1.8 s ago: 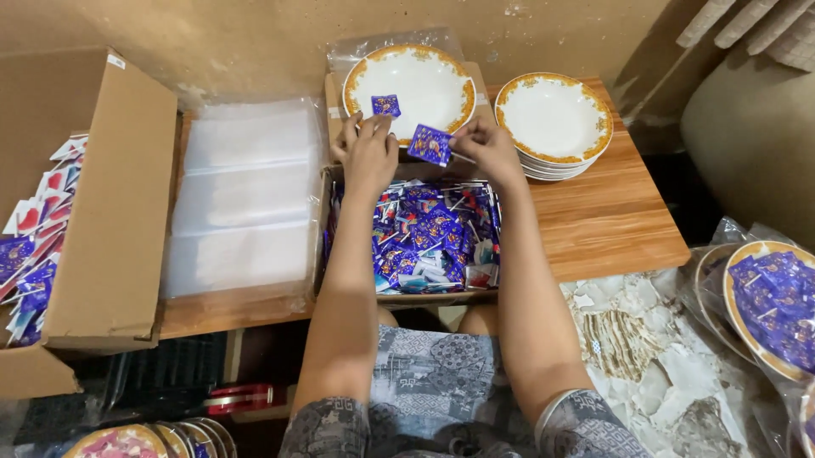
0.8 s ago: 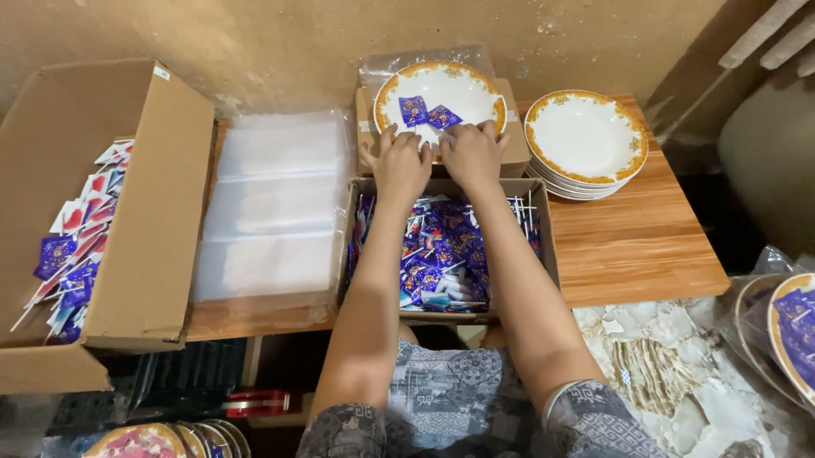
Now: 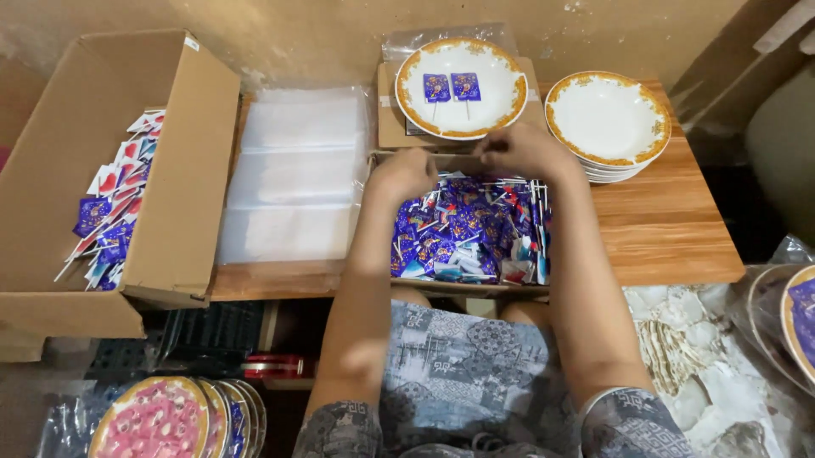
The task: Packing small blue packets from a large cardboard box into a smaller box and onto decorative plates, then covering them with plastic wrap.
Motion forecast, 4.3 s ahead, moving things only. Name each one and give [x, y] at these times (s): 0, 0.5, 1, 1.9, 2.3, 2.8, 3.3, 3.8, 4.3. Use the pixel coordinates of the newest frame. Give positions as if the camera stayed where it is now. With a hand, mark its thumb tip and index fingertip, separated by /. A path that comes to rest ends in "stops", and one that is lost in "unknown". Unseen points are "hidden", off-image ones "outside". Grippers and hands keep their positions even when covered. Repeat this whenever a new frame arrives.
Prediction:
blue wrapped lollipop: hidden hidden hidden [446, 127] [451, 105] [445, 88] [443, 89] [431, 83] [434, 80]
blue wrapped lollipop: hidden hidden hidden [507, 120] [488, 98] [489, 76] [474, 78] stops
left hand: [430, 180]/[434, 184] [445, 220]/[446, 218] [441, 195]/[442, 192] [425, 141]/[420, 145] [441, 108]/[439, 110] [439, 106]/[434, 98] [443, 120]/[442, 113] [459, 117]/[463, 105] [455, 116]/[453, 102]
right hand: [483, 160]/[479, 158] [495, 215]/[488, 200] [493, 220]/[498, 217] [521, 156]/[524, 150] [504, 112]/[504, 111] [498, 99]/[503, 101] [484, 109]/[479, 102] [472, 111]/[468, 108] [474, 111]/[472, 102]

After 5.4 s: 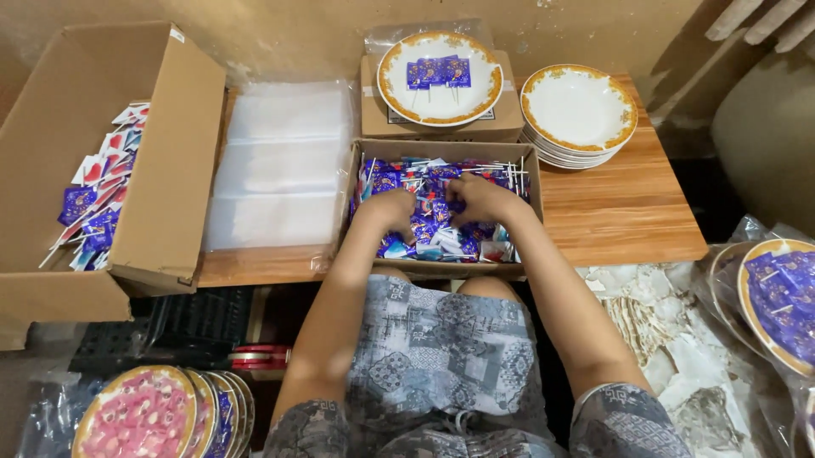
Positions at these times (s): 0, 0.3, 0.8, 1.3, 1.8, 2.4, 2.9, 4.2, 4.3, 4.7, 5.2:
blue wrapped lollipop: hidden [421, 199] [418, 142] [419, 116] [420, 116] [422, 96] [418, 70] stops
blue wrapped lollipop: hidden [445, 187] [459, 156] [459, 129] [453, 129] [453, 87] [451, 68] [444, 68] stops
left hand: [410, 247]/[409, 221] [413, 219]/[418, 197] [419, 147]/[410, 141] [415, 138]/[410, 113] [398, 126]/[401, 126] [403, 95]/[400, 97] [406, 90]/[399, 93] [409, 200]/[409, 196] [408, 202]/[409, 186] [403, 198]/[397, 168] [405, 179]/[406, 164]
right hand: [455, 228]/[449, 201] [452, 201]/[456, 182] [446, 176]/[451, 166] [460, 160]/[457, 149] [472, 144]/[479, 146] [471, 101]/[476, 101] [463, 82]/[465, 80] [480, 187]/[478, 181] [478, 199]/[475, 192] [476, 212]/[480, 191] [451, 174]/[448, 157]

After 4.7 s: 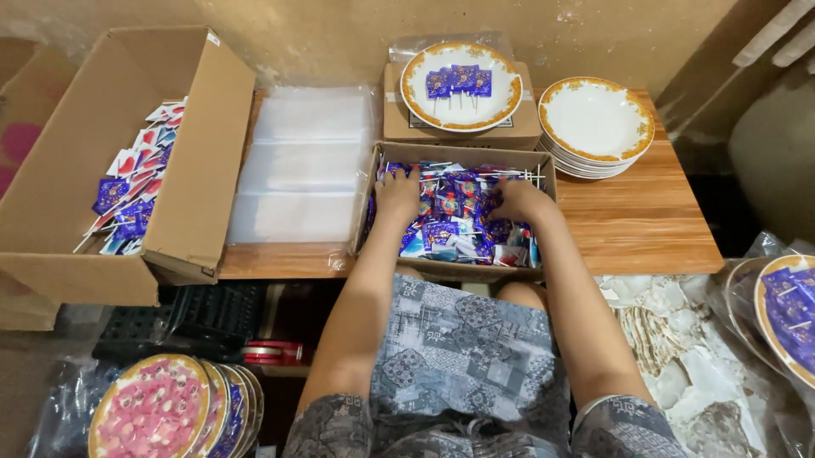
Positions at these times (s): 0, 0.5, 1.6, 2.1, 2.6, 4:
blue wrapped lollipop: hidden [427, 170] [422, 180] [414, 170] [416, 127] [444, 104]
blue wrapped lollipop: hidden hidden hidden [467, 193] [467, 158] [463, 103]
left hand: [420, 201]/[415, 173] [423, 182]/[425, 168] [434, 197]/[427, 162] [415, 171]/[418, 159] [413, 146]/[409, 124] [449, 128]/[448, 117]
right hand: [491, 217]/[494, 197] [469, 178]/[466, 162] [479, 207]/[483, 195] [464, 201]/[466, 187] [476, 166]/[478, 157] [460, 121]/[456, 118]

